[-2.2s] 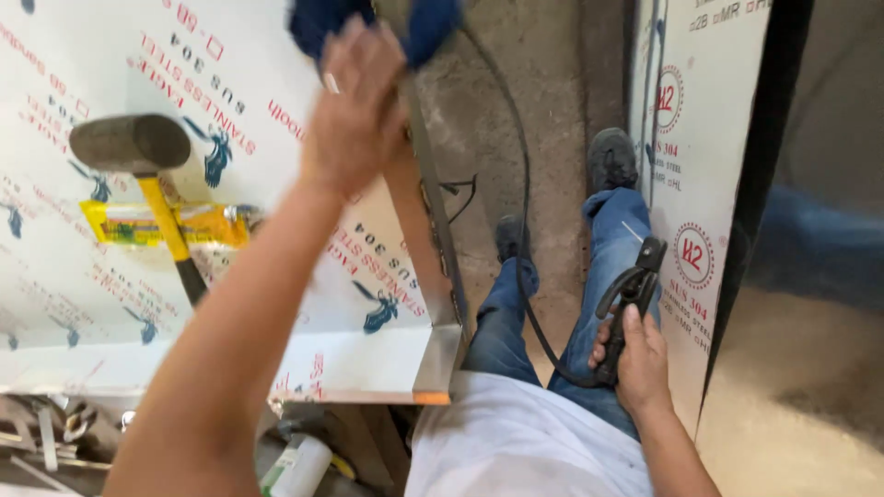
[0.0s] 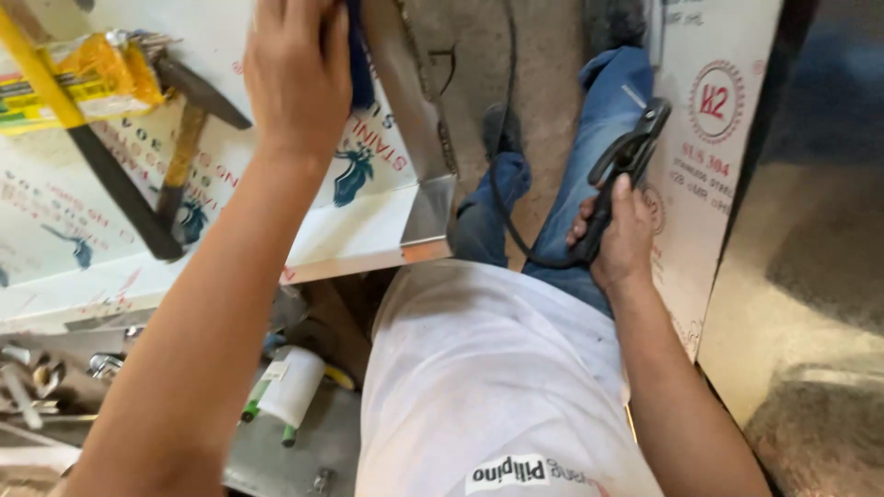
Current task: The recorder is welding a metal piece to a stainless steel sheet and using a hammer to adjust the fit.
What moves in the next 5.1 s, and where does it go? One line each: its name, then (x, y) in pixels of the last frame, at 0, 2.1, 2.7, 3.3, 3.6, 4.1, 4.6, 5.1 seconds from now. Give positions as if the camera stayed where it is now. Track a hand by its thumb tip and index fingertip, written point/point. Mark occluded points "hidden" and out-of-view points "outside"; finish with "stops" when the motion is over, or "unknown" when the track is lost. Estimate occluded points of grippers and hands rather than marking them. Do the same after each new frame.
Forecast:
dark blue cloth: hidden hidden (343, 111) (310, 89) (301, 90) outside outside outside
black welding electrode holder with cable: (622, 173) (638, 147) (640, 154) (631, 154) (584, 101) (562, 1) outside outside
right hand: (629, 175)/(602, 183) (642, 147)/(622, 162) (640, 164)/(615, 176) (631, 159)/(607, 164) (590, 119)/(577, 132) (565, 20)/(555, 42) outside outside

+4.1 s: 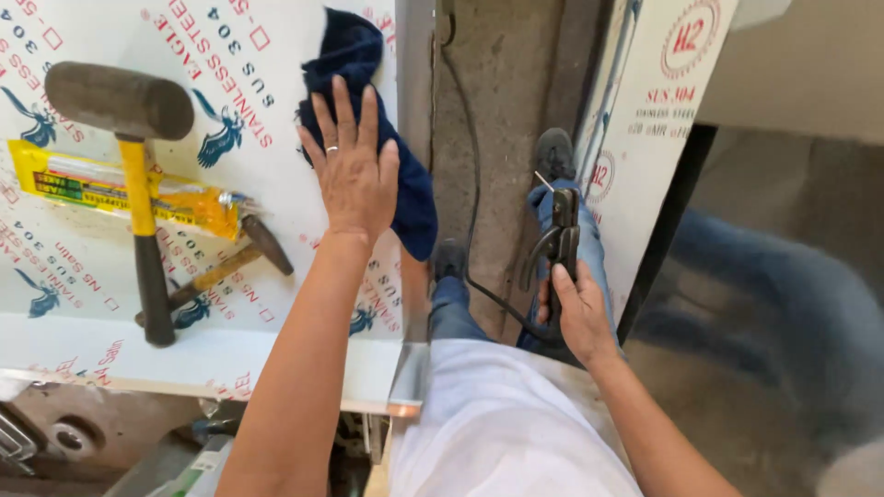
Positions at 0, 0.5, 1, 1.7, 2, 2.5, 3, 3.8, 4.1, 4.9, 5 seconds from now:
dark blue cloth: (362, 117) (403, 100) (381, 58) (402, 26) stops
black welding electrode holder with cable: (559, 251) (550, 184) (506, 127) (497, 106) (492, 102) (485, 127) (485, 128) (485, 125) (483, 126) (482, 137) (483, 134)
left hand: (395, 141)/(369, 85) (416, 88)/(385, 45) (468, 132)/(395, 53) (462, 124)/(409, 46) (460, 116)/(410, 43) (460, 123)/(409, 51) (459, 121)/(411, 52) (459, 117)/(413, 52) (459, 116)/(413, 51) (456, 126)/(418, 62) (456, 123)/(419, 60)
right hand: (560, 264)/(549, 270) (548, 212)/(537, 215) (508, 151)/(497, 156) (496, 129)/(486, 146) (494, 123)/(485, 144) (488, 145)/(481, 156) (486, 146)/(480, 156) (486, 142)/(480, 152) (484, 144)/(480, 153) (484, 158)/(475, 166) (484, 151)/(479, 163)

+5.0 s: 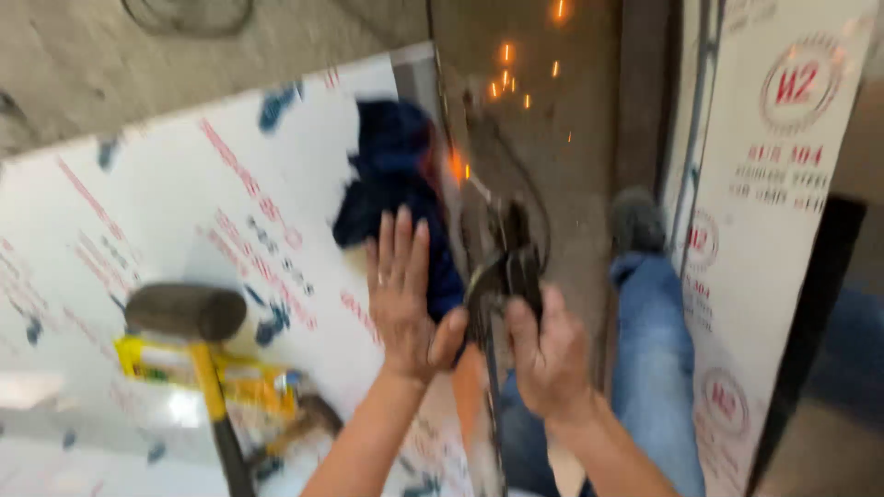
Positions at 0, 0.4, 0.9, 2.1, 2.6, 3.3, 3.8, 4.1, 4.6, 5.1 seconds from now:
dark blue cloth: (392, 196) (400, 179) (398, 174) (389, 186) (391, 187) (391, 188) (391, 190) (390, 193) (389, 188) (384, 182)
black welding electrode holder with cable: (514, 269) (509, 250) (506, 249) (500, 257) (500, 260) (499, 264) (502, 263) (503, 273) (500, 263) (495, 260)
left hand: (466, 304)/(419, 221) (461, 293)/(422, 208) (460, 288)/(420, 206) (455, 293)/(412, 213) (456, 296)/(413, 213) (458, 298)/(412, 213) (461, 301)/(424, 248) (463, 310)/(412, 222) (458, 299)/(411, 212) (454, 299)/(411, 239)
right hand: (514, 300)/(515, 297) (509, 287)/(508, 281) (507, 283)/(508, 277) (506, 293)/(504, 284) (504, 293)/(503, 283) (504, 294)/(502, 286) (503, 309)/(497, 288) (506, 305)/(509, 302) (501, 296)/(504, 295) (503, 302)/(495, 288)

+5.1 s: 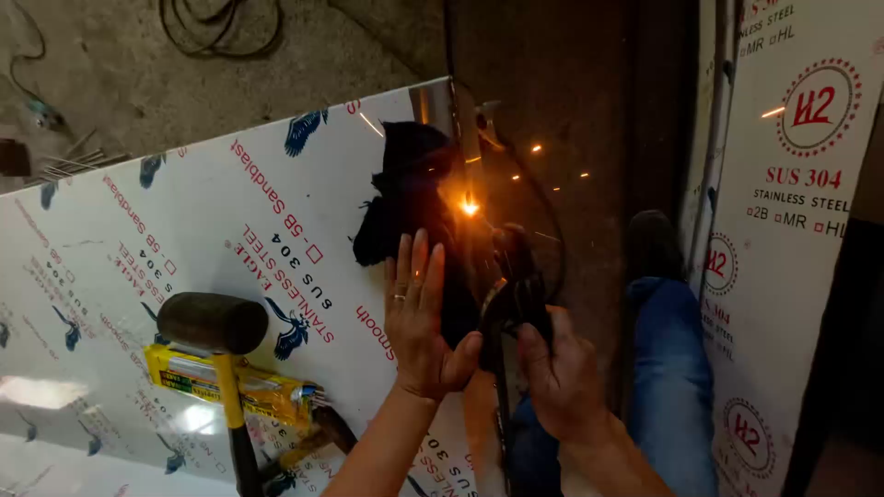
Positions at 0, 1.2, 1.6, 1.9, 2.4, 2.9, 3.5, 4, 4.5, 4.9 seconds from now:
left hand: (478, 332)/(437, 273) (483, 334)/(435, 250) (482, 334)/(434, 254) (483, 333)/(435, 252) (480, 337)/(431, 260) (483, 333)/(434, 249) stops

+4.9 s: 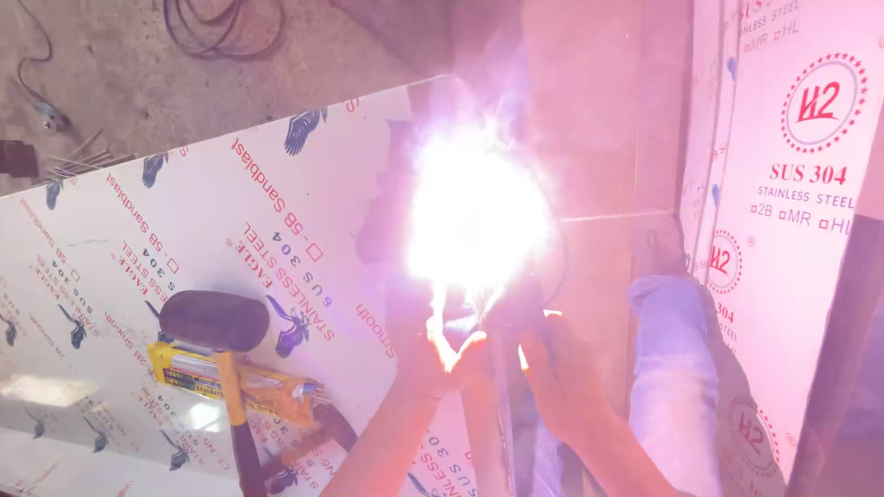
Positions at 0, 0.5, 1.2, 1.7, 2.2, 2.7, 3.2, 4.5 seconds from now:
dark blue cloth: (401, 221) (418, 225) (419, 224) (419, 225) (419, 223) (420, 212) (419, 212) (411, 209)

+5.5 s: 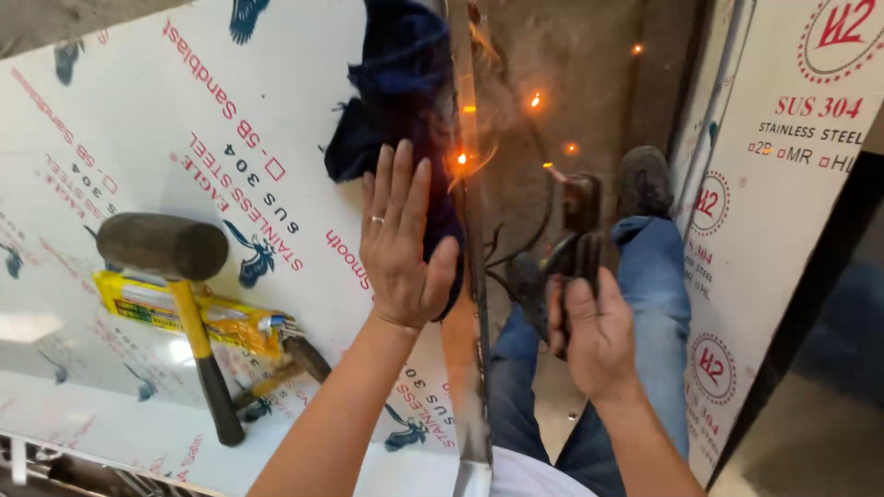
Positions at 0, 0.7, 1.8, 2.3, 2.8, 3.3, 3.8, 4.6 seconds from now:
dark blue cloth: (394, 127) (384, 120) hidden (457, 155) (450, 184) (401, 84) (424, 77) (463, 78)
black welding electrode holder with cable: (573, 254) (671, 346) (668, 343) (668, 348) (692, 354) (665, 384) (606, 434) outside
left hand: (451, 230)/(422, 157) (427, 203)/(409, 142) unknown
right hand: (570, 283)/(557, 295) (673, 363)/(645, 364) (674, 348)/(647, 357) (670, 350)/(644, 358) (692, 366)/(667, 367) (633, 399)/(628, 396) (571, 447)/(578, 438) outside

